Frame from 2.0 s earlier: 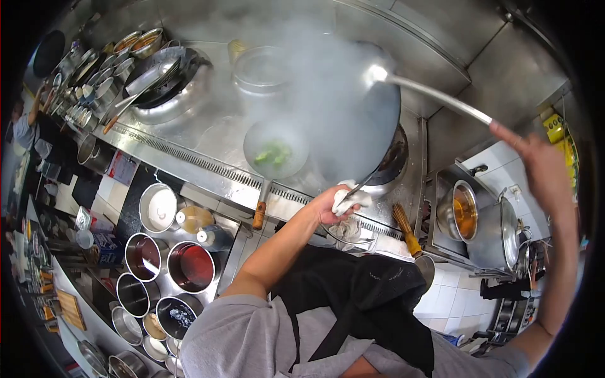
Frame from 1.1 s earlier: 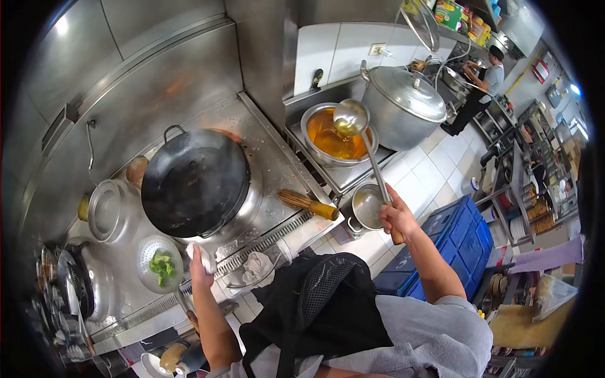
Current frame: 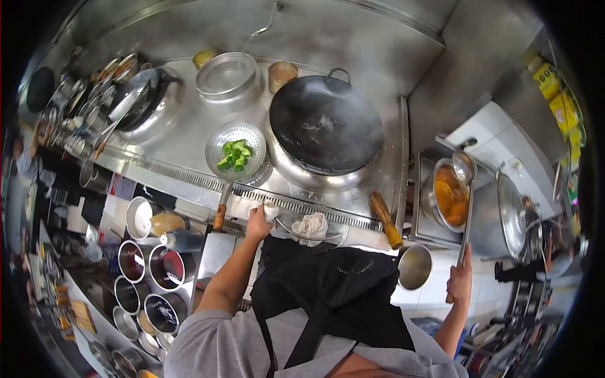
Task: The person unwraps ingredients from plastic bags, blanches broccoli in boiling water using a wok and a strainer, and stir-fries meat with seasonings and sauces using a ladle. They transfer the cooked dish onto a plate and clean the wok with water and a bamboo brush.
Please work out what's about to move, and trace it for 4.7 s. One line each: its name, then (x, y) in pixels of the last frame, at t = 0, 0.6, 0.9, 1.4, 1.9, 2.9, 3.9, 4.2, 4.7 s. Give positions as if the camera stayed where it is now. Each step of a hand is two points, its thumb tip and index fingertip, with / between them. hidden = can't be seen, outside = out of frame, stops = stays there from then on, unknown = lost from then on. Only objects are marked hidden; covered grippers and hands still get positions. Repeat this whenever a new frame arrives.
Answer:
long steel ladle: (468, 214) (329, 149) (189, 255) (129, 340) (127, 340) (334, 147) (166, 198) (151, 215) (145, 220)
left hand: (272, 224)/(264, 208) (251, 318)/(239, 311) (256, 359)/(250, 358) outside/(260, 377) (253, 375)/(247, 370) (233, 313)/(233, 303) (144, 247)/(142, 247) (147, 236)/(145, 238) (145, 234)/(144, 238)
right hand: (454, 267)/(468, 242) (359, 195)/(352, 175) (233, 274)/(214, 259) (151, 339)/(136, 328) (141, 340)/(132, 328) (359, 189)/(354, 161) (214, 215)/(197, 195) (190, 214)/(167, 208) (180, 222)/(159, 214)

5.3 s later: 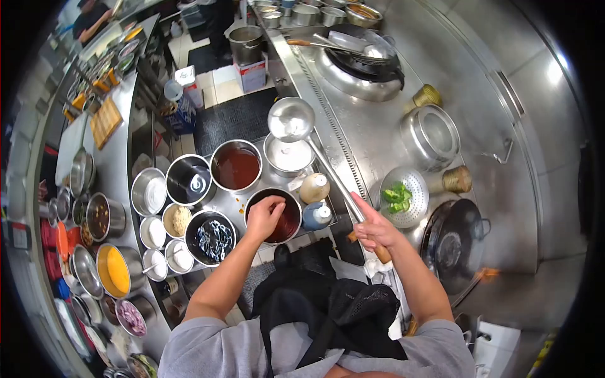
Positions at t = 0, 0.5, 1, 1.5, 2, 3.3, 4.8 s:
long steel ladle: (328, 167) (443, 276) (458, 301) (455, 301) (457, 294) (460, 299) (445, 377)
perforated strainer with wooden handle: (403, 198) (403, 198) (403, 198) (403, 198) (403, 199) (444, 216) (398, 204)
broccoli florets: (397, 198) (397, 198) (397, 198) (397, 198) (397, 198) (434, 210) hidden
left hand: (284, 204)/(282, 201) (324, 248)/(325, 241) (389, 299)/(395, 291) (360, 273)/(364, 264) (366, 244)/(365, 231) (422, 285)/(419, 279) (384, 273)/(393, 258)
right hand: (360, 229)/(354, 197) (442, 313)/(442, 281) (437, 331)/(453, 314) (427, 331)/(445, 319) (436, 327)/(447, 314) (430, 321)/(446, 310) outside

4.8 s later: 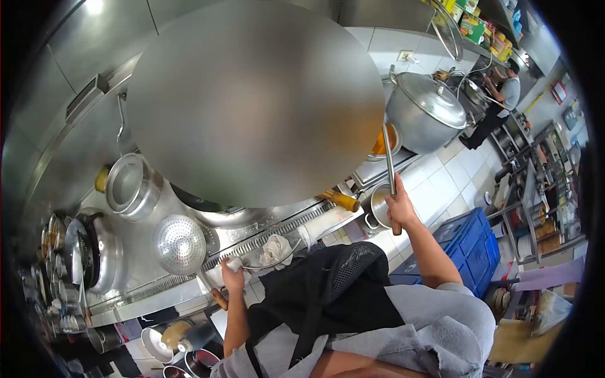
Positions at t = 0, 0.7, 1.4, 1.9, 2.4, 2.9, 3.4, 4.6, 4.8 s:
black wok: (203, 200) (220, 163) (247, 189) (220, 176) (225, 174) (226, 175) (216, 171) (220, 165) (220, 165)
long steel ladle: (389, 156) (243, 185) (274, 183) (281, 189) (281, 186) (279, 184) (255, 150) (267, 156) (244, 160)
small white cloth: (233, 265) (238, 213) (249, 230) (233, 221) (234, 216) (236, 217) (207, 225) (222, 260) hidden
broccoli florets: hidden (206, 187) (208, 189) (209, 191) (218, 185) (220, 182) (193, 173) (231, 143) (200, 153)
left hand: (241, 267)/(225, 258) (226, 204)/(241, 203) (251, 224)/(250, 222) (232, 208)/(237, 208) (233, 209)/(238, 209) (236, 213)/(241, 213) (210, 214)/(216, 215) (234, 263)/(217, 256) (287, 264)/(286, 253)
right hand: (388, 198)/(397, 175) (300, 206)/(279, 186) (322, 198)/(295, 183) (341, 199)/(313, 181) (341, 197)/(316, 178) (337, 191)/(310, 175) (304, 205)/(288, 172) (303, 166)/(291, 158) (282, 167)/(267, 161)

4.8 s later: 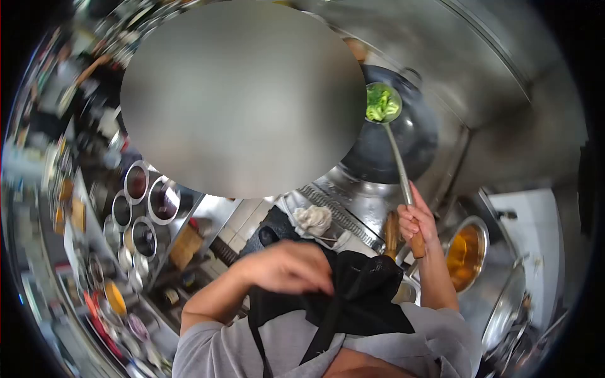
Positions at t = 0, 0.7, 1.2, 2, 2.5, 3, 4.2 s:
long steel ladle: (398, 159) (130, 296) (116, 331) (108, 325) (116, 325) (112, 282) (468, 304)
broccoli florets: (381, 104) (108, 266) (103, 312) (116, 314) stops
small steel bowl: hidden hidden (132, 356) (134, 340) (134, 358) (100, 282) (310, 145)
brown meat pieces: hidden hidden (133, 356) (135, 340) (135, 357) (100, 285) (316, 149)
left hand: (311, 279)/(323, 277) outside outside (141, 340)/(145, 338) (142, 357)/(143, 357) (108, 291)/(109, 292) (279, 147)/(275, 147)
right hand: (409, 207)/(408, 184) (150, 304)/(143, 289) (127, 333)/(118, 323) (131, 322)/(115, 320) (134, 324)/(121, 317) (159, 323)/(155, 307) (433, 324)/(455, 315)

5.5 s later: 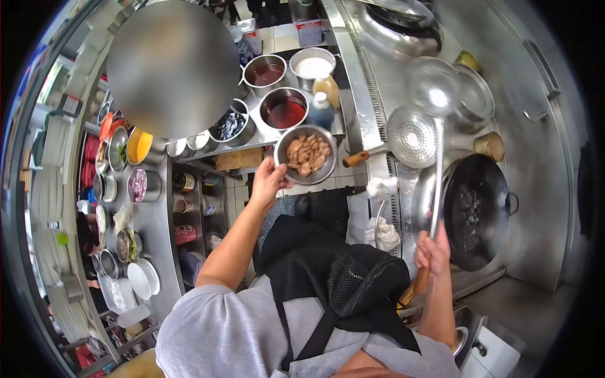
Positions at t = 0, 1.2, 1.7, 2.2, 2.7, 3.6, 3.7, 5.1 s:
long steel ladle: (439, 170) (337, 119) (476, 289) (467, 266) (443, 314) (332, 347) (333, 349) (471, 269)
small steel bowl: (305, 155) (282, 99) (476, 193) (497, 208) (498, 209) (453, 264) (451, 266) (462, 125)
brown meat pieces: (307, 155) (285, 104) (461, 185) (463, 222) stops
left hand: (285, 164)/(283, 167) (262, 102)/(257, 105) (466, 179)/(462, 177) (483, 197)/(488, 198) (487, 194)/(486, 191) (451, 250)/(450, 245) (449, 253)/(447, 249) (448, 109)/(445, 107)
right hand: (427, 237)/(429, 212) (356, 208)/(368, 168) (419, 330)/(440, 322) (416, 308)/(440, 302) (376, 329)/(397, 335) (309, 339)/(318, 345) (311, 341)/(318, 346) (424, 301)/(446, 296)

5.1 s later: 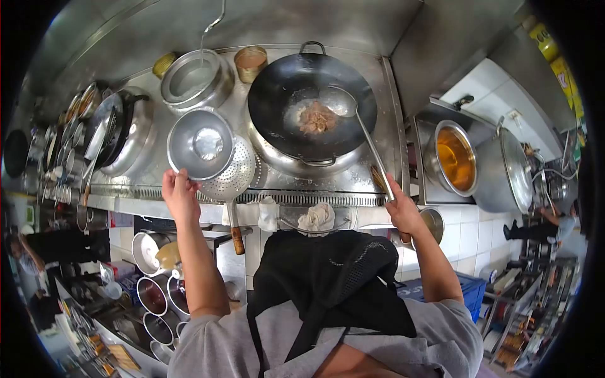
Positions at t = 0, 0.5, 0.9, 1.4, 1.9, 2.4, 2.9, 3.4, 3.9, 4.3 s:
long steel ladle: (369, 140) (370, 118) (361, 139) (392, 150) (263, 232) (164, 336) (160, 337) (160, 326) (169, 325) (179, 336)
small steel bowl: (200, 145) (208, 212) (208, 268) outside outside stops
brown meat pieces: (317, 118) (312, 109) (302, 125) (311, 115) (311, 115) (311, 115) hidden hidden hidden hidden
small metal spoon: (210, 372) (210, 372) (210, 372) (210, 372) (210, 372) (208, 371) outside (211, 371) stops
left hand: (180, 169)/(179, 173) (207, 247)/(207, 252) (223, 306)/(223, 311) outside outside outside outside outside stops
right hand: (390, 208)/(392, 177) (392, 172)/(388, 143) (397, 179)/(387, 158) (409, 189)/(408, 167) (310, 245)/(289, 230) (218, 352)/(199, 331) (198, 353)/(183, 331) (197, 340)/(182, 320) (203, 336)/(186, 317) (207, 342)/(192, 328)

